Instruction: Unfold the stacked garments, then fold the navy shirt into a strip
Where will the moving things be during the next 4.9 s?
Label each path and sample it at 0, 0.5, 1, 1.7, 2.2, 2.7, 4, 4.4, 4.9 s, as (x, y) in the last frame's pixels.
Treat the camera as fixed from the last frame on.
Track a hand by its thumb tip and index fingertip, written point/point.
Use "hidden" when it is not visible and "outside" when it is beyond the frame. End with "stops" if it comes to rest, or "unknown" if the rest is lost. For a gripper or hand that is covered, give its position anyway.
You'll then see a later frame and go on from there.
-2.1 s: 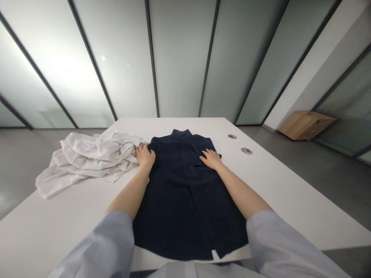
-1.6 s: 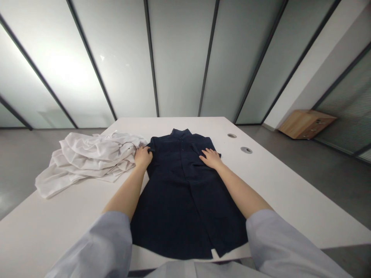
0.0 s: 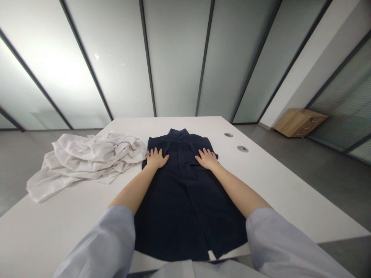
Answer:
navy shirt: (184, 189) (184, 190) (185, 193) (182, 194) (182, 197) (182, 199) (183, 186) (183, 178) (182, 173)
left hand: (168, 155)/(161, 149) (168, 151)/(165, 145) (169, 162)/(163, 156) (164, 147)/(165, 142) (162, 146)/(165, 144) (170, 151)/(164, 146) (179, 153)/(171, 149) stops
right hand: (195, 156)/(199, 150) (196, 150)/(195, 146) (193, 161)/(193, 157) (193, 145)/(191, 144) (195, 144)/(192, 142) (183, 152)/(188, 146) (185, 148)/(190, 144) stops

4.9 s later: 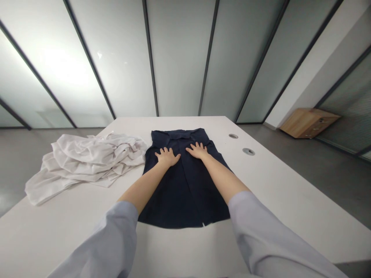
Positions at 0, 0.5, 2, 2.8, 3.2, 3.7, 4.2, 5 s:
navy shirt: (184, 175) (184, 170) (183, 164) (183, 164) (182, 162) (183, 158) (182, 156) (183, 151)
left hand: (180, 154)/(170, 150) (177, 153)/(170, 147) (170, 163)/(167, 160) (167, 168)/(167, 165) (173, 169)/(170, 164) (177, 184)/(176, 167) (169, 164)/(170, 167) (157, 166)/(163, 159)
right hand: (186, 149)/(191, 145) (187, 154)/(191, 148) (194, 163)/(195, 161) (193, 169)/(194, 169) (190, 171)/(191, 164) (191, 169)/(191, 163) (182, 187)/(182, 169) (211, 162)/(204, 157)

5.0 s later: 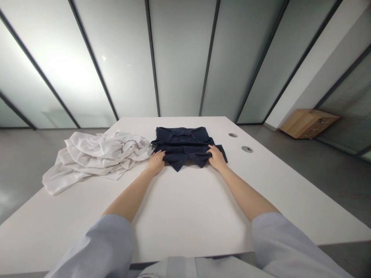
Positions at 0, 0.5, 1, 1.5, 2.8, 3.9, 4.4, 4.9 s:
navy shirt: (185, 148) (184, 150) (187, 155) (187, 160) (189, 161) (187, 148) stops
left hand: (161, 162)/(167, 156) (163, 160)/(166, 161) (160, 146)/(165, 146) (165, 157)/(166, 155) (162, 143)/(154, 143) (169, 154)/(163, 142) (156, 151)/(160, 150) (153, 152)/(155, 152)
right hand: (212, 158)/(205, 154) (208, 160)/(203, 158) (212, 142)/(207, 144) (210, 153)/(206, 153) (212, 143)/(214, 141) (208, 149)/(208, 143) (221, 154)/(222, 154) (227, 150)/(226, 151)

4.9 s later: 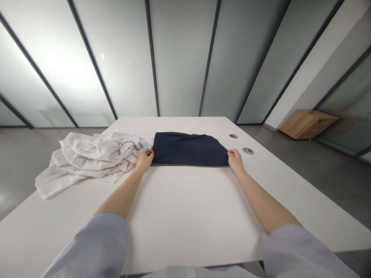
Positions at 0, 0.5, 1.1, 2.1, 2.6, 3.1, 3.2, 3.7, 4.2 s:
navy shirt: (188, 150) (187, 150) (191, 159) (191, 172) (192, 173) (190, 169) (191, 169) (182, 166) (185, 167)
left hand: (152, 154)/(153, 153) (158, 158)/(160, 149) (184, 176)/(182, 175) (172, 149)/(171, 152) (179, 158)/(179, 150) (181, 170)/(176, 153) (180, 170)/(175, 153) (165, 153)/(159, 149) (168, 155)/(164, 152)
right hand: (228, 152)/(226, 153) (219, 156)/(218, 150) (203, 155)/(207, 152) (194, 160)/(195, 152) (197, 155)/(198, 150) (191, 161)/(194, 153) (193, 158)/(195, 153) (205, 155)/(206, 155) (203, 154)/(203, 154)

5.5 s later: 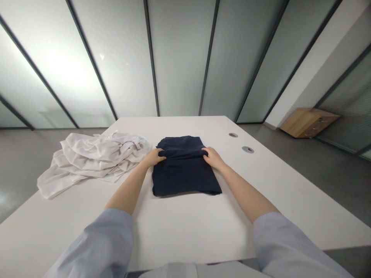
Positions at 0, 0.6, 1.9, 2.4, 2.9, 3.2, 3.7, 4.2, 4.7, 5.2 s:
navy shirt: (184, 165) (184, 165) (183, 149) (182, 152) (183, 153) (182, 151) (181, 153) stops
left hand: (165, 158)/(165, 152) (164, 147)/(161, 147) (161, 156)/(161, 156) (163, 164)/(168, 152) (167, 161)/(167, 157) (164, 155)/(163, 155) (160, 150)/(160, 154) (170, 158)/(168, 147) (166, 159)/(166, 149) (162, 156)/(162, 147)
right hand: (204, 156)/(200, 150) (211, 141)/(210, 142) (204, 157)/(202, 157) (206, 160)/(200, 156) (205, 161)/(200, 159) (204, 153)/(201, 154) (204, 151)/(207, 156) (197, 155)/(198, 147) (194, 159)/(196, 154) (190, 165)/(188, 156)

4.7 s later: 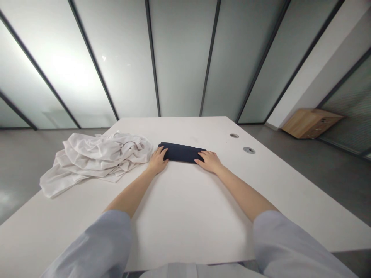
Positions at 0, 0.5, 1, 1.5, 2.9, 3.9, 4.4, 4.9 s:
navy shirt: (183, 153) (183, 154) (222, 143) (246, 143) (248, 146) stops
white shirt: (108, 150) (108, 150) (108, 150) (108, 150) (108, 150) (108, 150) (113, 150) (119, 139)
left hand: (167, 159)/(167, 149) (163, 156)/(163, 147) (162, 157)/(161, 149) (161, 156)/(160, 149) (164, 160)/(164, 156) (160, 154)/(162, 150) (129, 145)/(121, 137) (123, 125)/(125, 122)
right hand: (195, 159)/(197, 154) (191, 165)/(189, 156) (222, 151)/(226, 147) (245, 150)/(251, 150) (199, 159)/(197, 155) stops

